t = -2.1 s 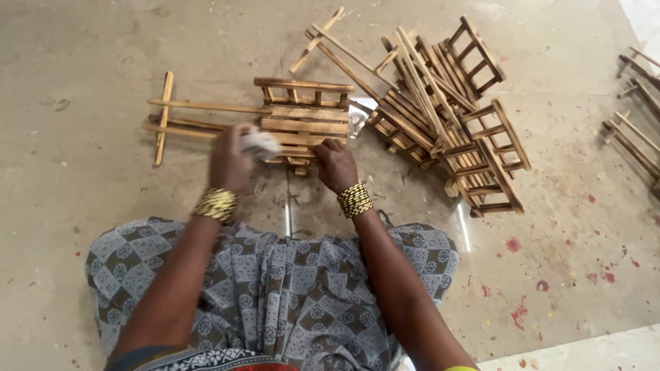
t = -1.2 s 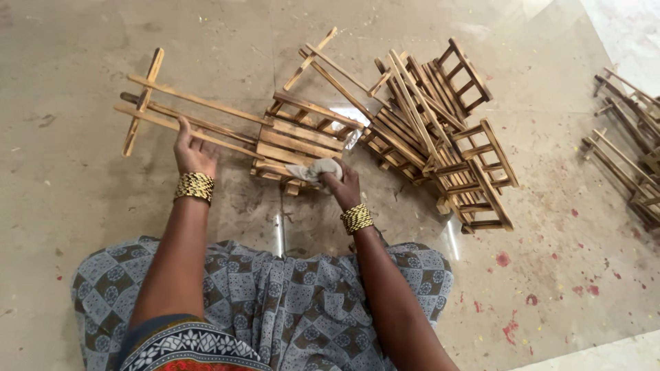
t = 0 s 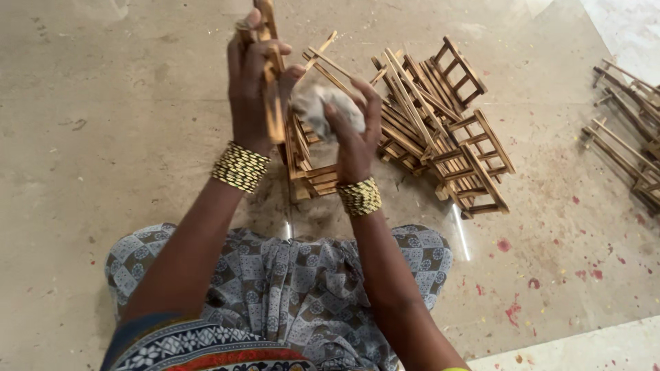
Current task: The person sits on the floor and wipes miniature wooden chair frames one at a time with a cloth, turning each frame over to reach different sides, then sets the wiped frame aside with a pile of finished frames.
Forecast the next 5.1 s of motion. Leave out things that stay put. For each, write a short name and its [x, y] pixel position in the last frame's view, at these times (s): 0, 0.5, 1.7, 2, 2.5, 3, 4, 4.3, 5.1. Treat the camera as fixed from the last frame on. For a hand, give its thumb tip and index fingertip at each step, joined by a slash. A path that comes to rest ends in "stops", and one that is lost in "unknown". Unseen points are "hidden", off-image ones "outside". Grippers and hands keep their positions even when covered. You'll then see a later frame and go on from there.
miniature wooden cart frame with long shafts: [295, 139] [287, 125] [286, 144] [291, 147] [285, 151] [297, 146] [307, 155] [307, 156] [300, 168]
off-white wiping cloth: [325, 108] [314, 138] [317, 125] [292, 104] [298, 123] [291, 31] [300, 56] [273, 118] [291, 107]
left hand: [304, 63]/[283, 43] [292, 67]/[280, 55] [271, 100]/[241, 56] [279, 96]/[253, 52] [266, 92]/[241, 57] [289, 113]/[260, 61] [319, 123]/[286, 73] [317, 104]/[300, 71] [289, 91]/[251, 48]
right hand: [333, 115]/[352, 96] [299, 135]/[305, 121] [303, 120]/[313, 105] [284, 109]/[291, 93] [297, 132]/[301, 117] [298, 45]/[287, 32] [312, 78]/[292, 61] [322, 111]/[302, 107] [313, 129]/[321, 84]

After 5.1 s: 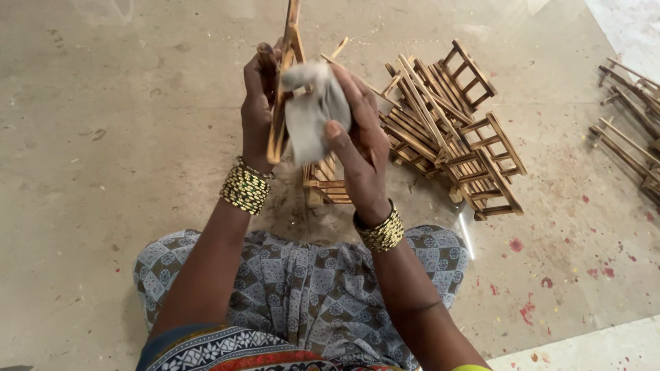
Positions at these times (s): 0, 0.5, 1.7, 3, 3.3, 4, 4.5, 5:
miniature wooden cart frame with long shafts: [318, 167] [307, 148] [310, 157] [304, 150] [297, 150] [282, 163] [293, 166] [291, 160]
off-white wiping cloth: [312, 108] [330, 98] [293, 121] [346, 119] [337, 118] [299, 131] [346, 146] [331, 177]
left hand: [306, 92]/[269, 51] [301, 94]/[267, 56] [287, 94]/[258, 57] [258, 94]/[232, 65] [218, 95]/[198, 72] [309, 165]/[299, 156] [304, 169]/[297, 174] [304, 164]/[298, 167]
right hand: [334, 129]/[342, 84] [335, 119]/[333, 104] [292, 122]/[285, 117] [349, 126]/[352, 113] [338, 127]/[338, 105] [312, 138]/[307, 116] [349, 152]/[351, 132] [340, 175]/[344, 169]

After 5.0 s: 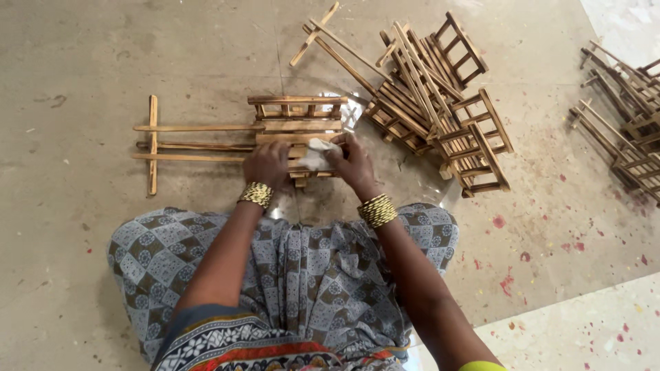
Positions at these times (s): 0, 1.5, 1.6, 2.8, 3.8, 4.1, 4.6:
miniature wooden cart frame with long shafts: [276, 136] [276, 139] [273, 139] [269, 142] [271, 144] [275, 146] [276, 151]
off-white wiping cloth: [319, 155] [305, 148] [294, 132] [239, 106] [322, 122] [328, 160] [343, 132]
left hand: [290, 141]/[284, 144] [290, 158]/[283, 143] [292, 154]/[285, 151] [242, 121]/[245, 104] [303, 158]/[298, 151] [301, 162]/[297, 153] [302, 170]/[299, 171]
right hand: [328, 152]/[332, 147] [308, 147]/[311, 140] [302, 142]/[304, 134] [268, 166]/[279, 157] [327, 129]/[323, 118] [338, 170]/[332, 161] [344, 136]/[341, 127]

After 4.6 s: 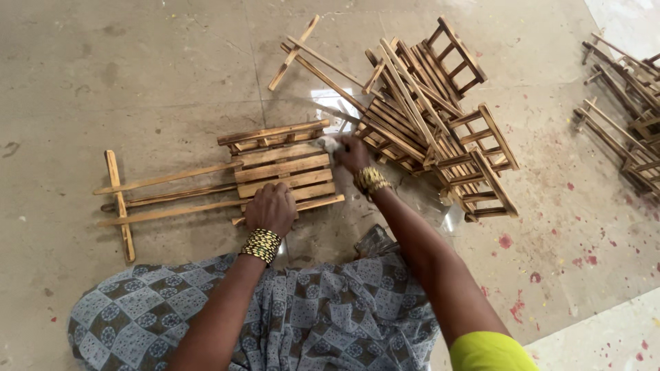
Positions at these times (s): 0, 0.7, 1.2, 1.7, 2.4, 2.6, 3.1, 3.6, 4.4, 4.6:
miniature wooden cart frame with long shafts: [258, 173] [256, 170] [254, 172] [243, 141] [256, 147] [258, 144] [240, 143] [271, 132] [280, 112] [280, 124]
off-white wiping cloth: [331, 145] [310, 131] [291, 127] [338, 122] [340, 120] [309, 90] [260, 97] [293, 90] [266, 117] [265, 142]
left hand: [288, 192]/[284, 192] [291, 183]/[284, 185] [191, 173]/[178, 198] [157, 110]/[153, 110] [275, 109]/[185, 2] [296, 102]/outside [203, 6]/outside [274, 18]/[248, 2] [285, 8]/outside [287, 4]/outside
right hand: [333, 149]/[329, 140] [323, 137]/[318, 125] [295, 132]/[298, 123] [339, 133]/[344, 120] [335, 121]/[339, 109] [318, 113]/[316, 84] [259, 124]/[266, 90] [294, 117]/[309, 95] [248, 140]/[246, 131] [252, 162]/[248, 153]

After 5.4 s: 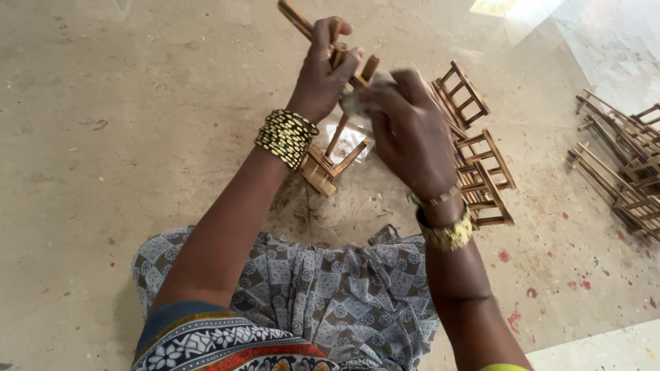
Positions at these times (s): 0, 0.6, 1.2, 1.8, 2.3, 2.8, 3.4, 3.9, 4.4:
miniature wooden cart frame with long shafts: [330, 139] [328, 132] [320, 141] [321, 144] [329, 154] [330, 153] [318, 151] [318, 146] [319, 123]
off-white wiping cloth: [361, 98] [374, 122] [376, 62] [331, 85] [354, 43] [351, 60] [331, 104] [330, 130] [301, 113]
left hand: [358, 51]/[346, 27] [338, 52]/[336, 21] [317, 64]/[313, 47] [314, 74]/[329, 54] [333, 95]/[343, 92] [328, 89]/[335, 88] [315, 76]/[324, 67] [310, 70]/[318, 62] [305, 41]/[313, 35]
right hand: [373, 103]/[363, 101] [369, 137]/[365, 122] [377, 73]/[386, 47] [325, 116]/[328, 89] [356, 50]/[355, 36] [357, 66]/[356, 53] [329, 114]/[335, 98] [327, 132]/[331, 118] [302, 131]/[311, 110]

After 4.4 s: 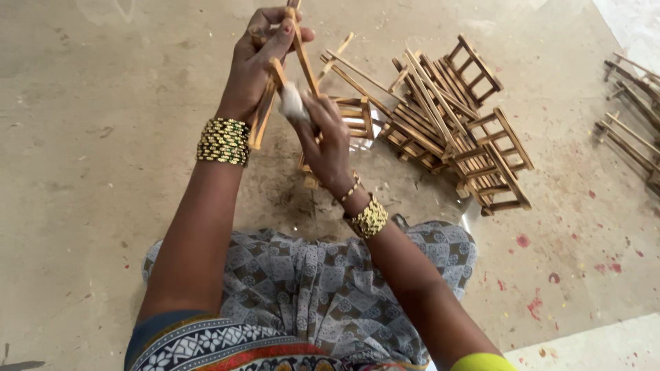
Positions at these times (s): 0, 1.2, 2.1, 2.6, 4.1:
miniature wooden cart frame with long shafts: [309, 113] [294, 127] [319, 109] [334, 120] [333, 133]
off-white wiping cloth: [293, 103] [318, 84] [310, 150] [357, 96] [344, 156]
left hand: [285, 26]/[296, 18] [265, 13]/[271, 11] [325, 31]/outside [367, 63]/[354, 11] [368, 59]/[347, 50]
right hand: [296, 123]/[303, 100] [320, 96]/[317, 89] [329, 156]/[321, 144] [355, 114]/[362, 98] [343, 156]/[343, 153]

